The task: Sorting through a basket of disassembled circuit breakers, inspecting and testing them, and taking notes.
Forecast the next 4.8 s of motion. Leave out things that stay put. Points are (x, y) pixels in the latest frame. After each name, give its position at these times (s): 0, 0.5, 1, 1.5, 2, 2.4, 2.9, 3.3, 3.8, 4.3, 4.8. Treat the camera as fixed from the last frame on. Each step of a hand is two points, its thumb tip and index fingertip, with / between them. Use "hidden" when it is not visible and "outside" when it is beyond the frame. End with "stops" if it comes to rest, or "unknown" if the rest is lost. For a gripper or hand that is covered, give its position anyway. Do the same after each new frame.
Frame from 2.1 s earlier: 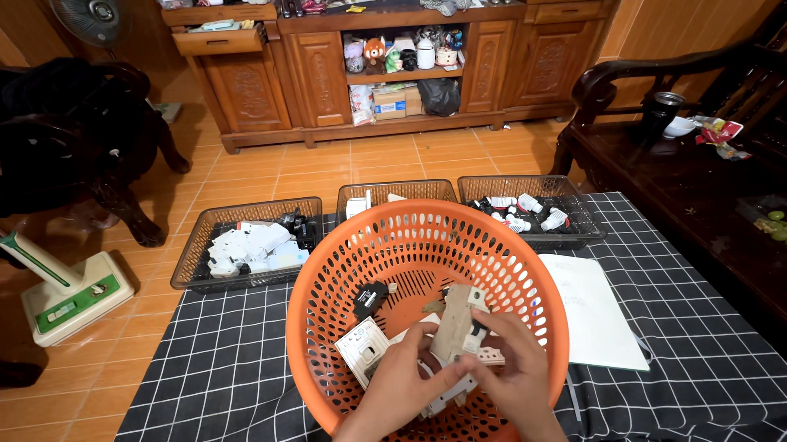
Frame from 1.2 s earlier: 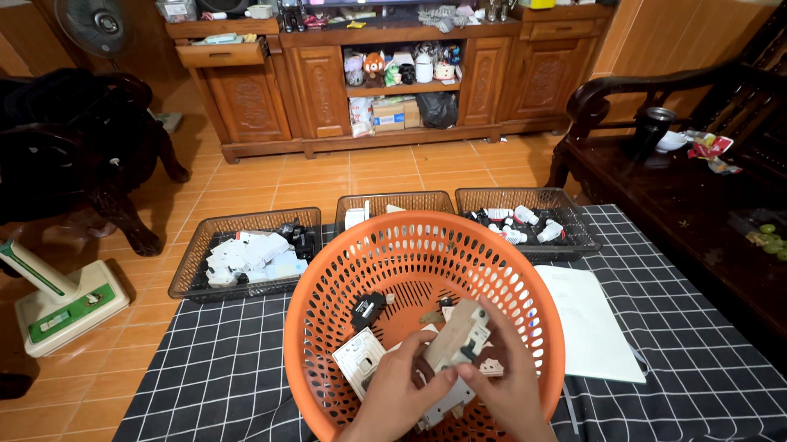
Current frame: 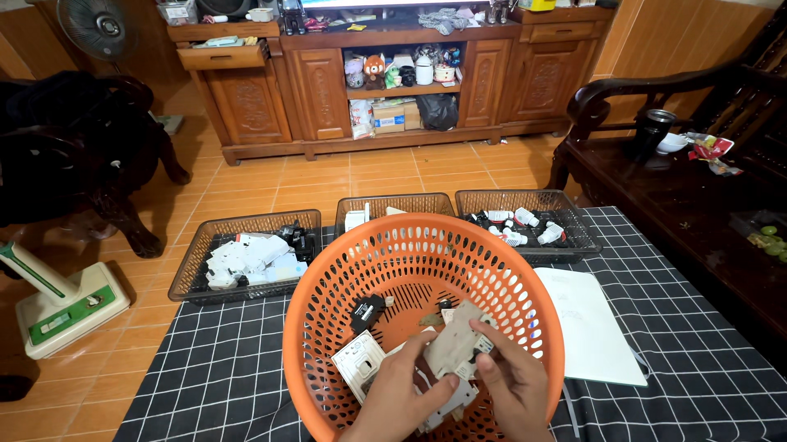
beige circuit breaker: (459, 341) (453, 333) (456, 334) (454, 335) (429, 298) (265, 204) (290, 260) stops
blue ballpoint pen: hidden hidden hidden hidden hidden hidden hidden hidden (571, 343) (632, 309) (616, 285)
left hand: (454, 373)/(437, 333) (451, 362)/(438, 329) (449, 363)/(436, 329) (442, 358)/(429, 318) (416, 334)/(412, 288) (279, 224)/(248, 204) (296, 265)/(284, 225) outside/(438, 421) outside/(430, 425) outside/(434, 431) outside/(437, 422)
right hand: (479, 353)/(471, 322) (454, 362)/(465, 326) (454, 366)/(484, 311) (449, 366)/(468, 311) (471, 378)/(499, 316) (636, 432)/(655, 394) (642, 427)/(645, 417) (558, 320)/(544, 306) (571, 319)/(567, 328) (592, 294)/(589, 286) (580, 280)/(586, 284)

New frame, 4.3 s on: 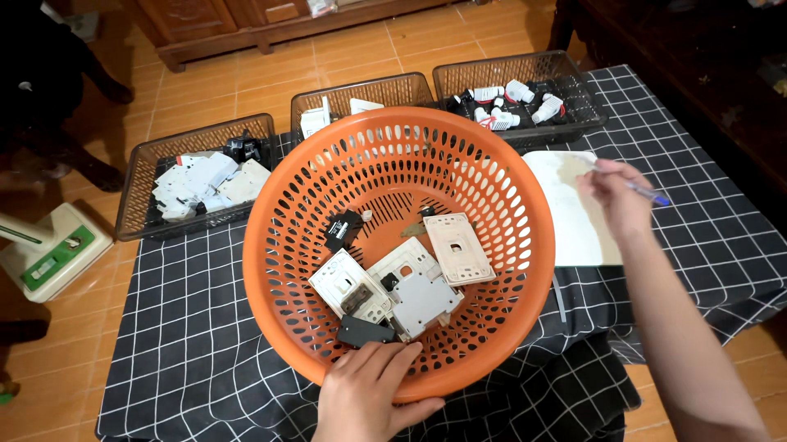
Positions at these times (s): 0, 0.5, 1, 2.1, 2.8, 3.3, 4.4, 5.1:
blue ballpoint pen: (637, 189) (621, 163) (609, 163) (607, 175) (527, 225) hidden hidden hidden
small black switch with white button: (427, 211) (427, 211) (427, 211) (427, 211) (427, 211) hidden (410, 151) (431, 173)
left hand: (443, 392)/(416, 342) (443, 380)/(419, 333) (433, 368)/(416, 329) (434, 363)/(419, 332) (446, 384)/(413, 340) (443, 396)/(412, 352) (370, 128)/(400, 150) (402, 164)/(429, 169)
right hand: (591, 177)/(590, 167) (578, 161)/(585, 165) (570, 162)/(577, 165) (576, 165)/(575, 168) (544, 161)/(529, 149) (401, 211)/(431, 199) (384, 152)/(388, 126) (374, 182)/(366, 132)

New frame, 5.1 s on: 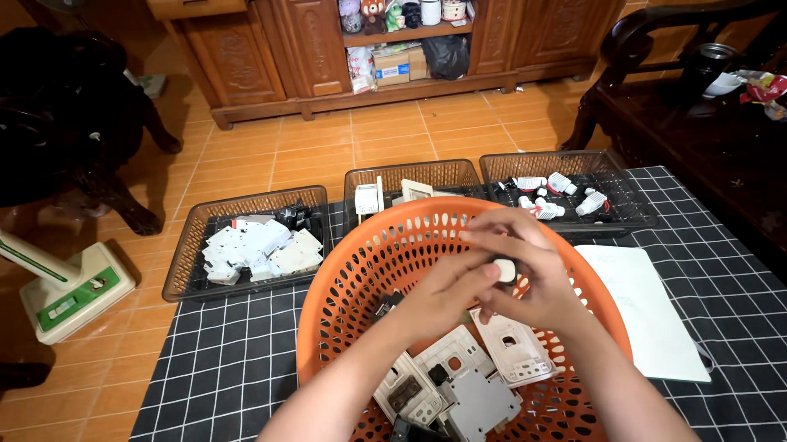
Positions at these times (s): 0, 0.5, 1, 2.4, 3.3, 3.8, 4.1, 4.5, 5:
small black switch with white button: (504, 271) (502, 276) (502, 276) (491, 267) stops
left hand: (487, 267)/(511, 272) (495, 264)/(510, 291) (506, 282)/(510, 301) (496, 264)/(510, 275) (499, 269)/(496, 282) (502, 265)/(511, 278) (500, 258)/(508, 278) (501, 272)/(503, 287) (495, 259)/(508, 273)
right hand: (463, 286)/(460, 237) (471, 300)/(454, 252) (480, 304)/(461, 276) (470, 289)/(453, 268) (471, 298)/(447, 267) (474, 297)/(453, 273) (474, 299)/(449, 270) (477, 295)/(454, 270) (471, 296)/(444, 265)

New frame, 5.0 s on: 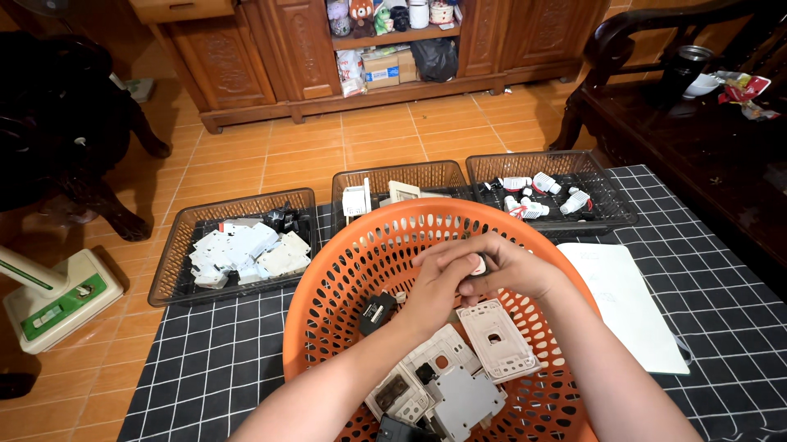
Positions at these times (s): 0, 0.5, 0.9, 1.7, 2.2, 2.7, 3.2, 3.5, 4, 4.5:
small black switch with white button: (477, 264) (478, 259) (480, 262) (477, 259) (478, 264) (475, 258) (475, 257) (494, 220) (484, 227) (458, 211)
left hand: (477, 253)/(490, 266) (485, 262)/(487, 283) (481, 254)/(496, 262) (483, 261)/(490, 277) (475, 247)/(491, 259) (482, 258)/(485, 278) (480, 261)/(491, 273) (464, 237)/(480, 225) (470, 237)/(467, 221) (448, 224)/(443, 205)
right hand: (454, 290)/(427, 260) (457, 289)/(436, 263) (454, 289)/(427, 260) (458, 289)/(435, 265) (453, 291)/(425, 259) (457, 289)/(433, 264) (456, 287)/(432, 260) (470, 236)/(449, 202) (460, 234)/(450, 197) (466, 230)/(447, 203)

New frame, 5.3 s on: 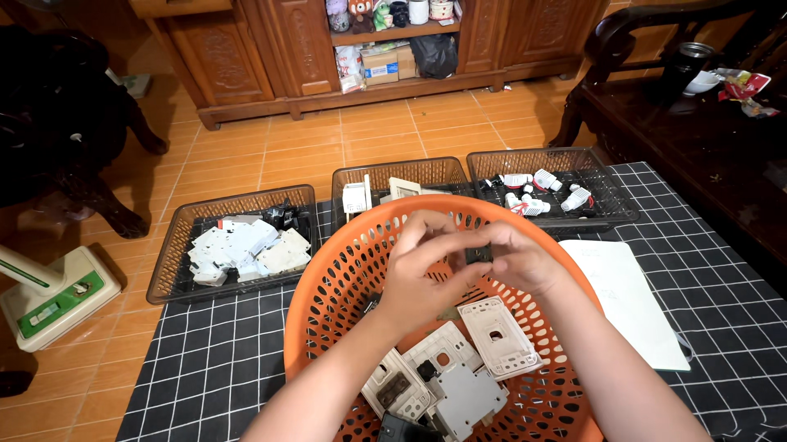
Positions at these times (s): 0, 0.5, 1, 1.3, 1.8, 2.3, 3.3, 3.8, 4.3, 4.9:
small black switch with white button: (478, 254) (485, 259) (496, 271) (501, 281) (499, 287) (499, 276) (490, 262) (510, 283) (510, 281) (501, 279)
left hand: (481, 256)/(482, 231) (494, 270)/(493, 233) (505, 278)/(504, 243) (510, 293)/(505, 250) (508, 308)/(497, 260) (510, 287)/(502, 246) (505, 276)/(498, 238) (525, 302)/(514, 251) (514, 289)/(507, 258) (523, 298)/(512, 252)
right hand: (489, 265)/(458, 242) (492, 268)/(468, 263) (500, 284)/(468, 280) (501, 291)/(468, 285) (517, 295)/(476, 273) (513, 286)/(468, 261) (512, 268)/(466, 261) (533, 279)/(481, 280) (528, 274)/(478, 284) (508, 272)/(485, 273)

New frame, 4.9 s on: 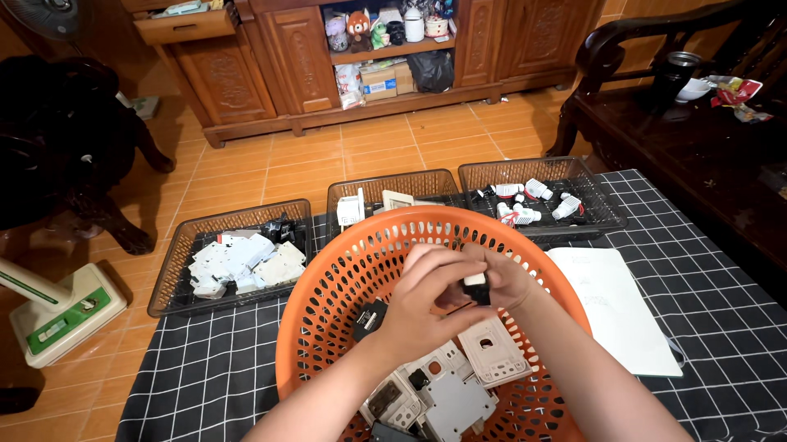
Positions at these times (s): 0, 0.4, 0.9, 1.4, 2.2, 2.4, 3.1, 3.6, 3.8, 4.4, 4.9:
left hand: (493, 305)/(481, 261) (478, 285)/(482, 279) (477, 280)/(475, 250) (485, 291)/(472, 250) (488, 287)/(473, 263) (492, 289)/(477, 264) (494, 297)/(478, 272) (487, 288)/(474, 260) (488, 291)/(472, 251) (487, 291)/(469, 271) (488, 296)/(466, 262)
right hand: (485, 281)/(464, 282) (490, 288)/(461, 285) (491, 275)/(441, 269) (482, 272)/(444, 277) (474, 270)/(436, 282) (477, 273)/(436, 286) (479, 285)/(441, 297) (475, 266)/(434, 283) (476, 269)/(438, 274) (485, 289)/(444, 290) (472, 271)/(440, 278)

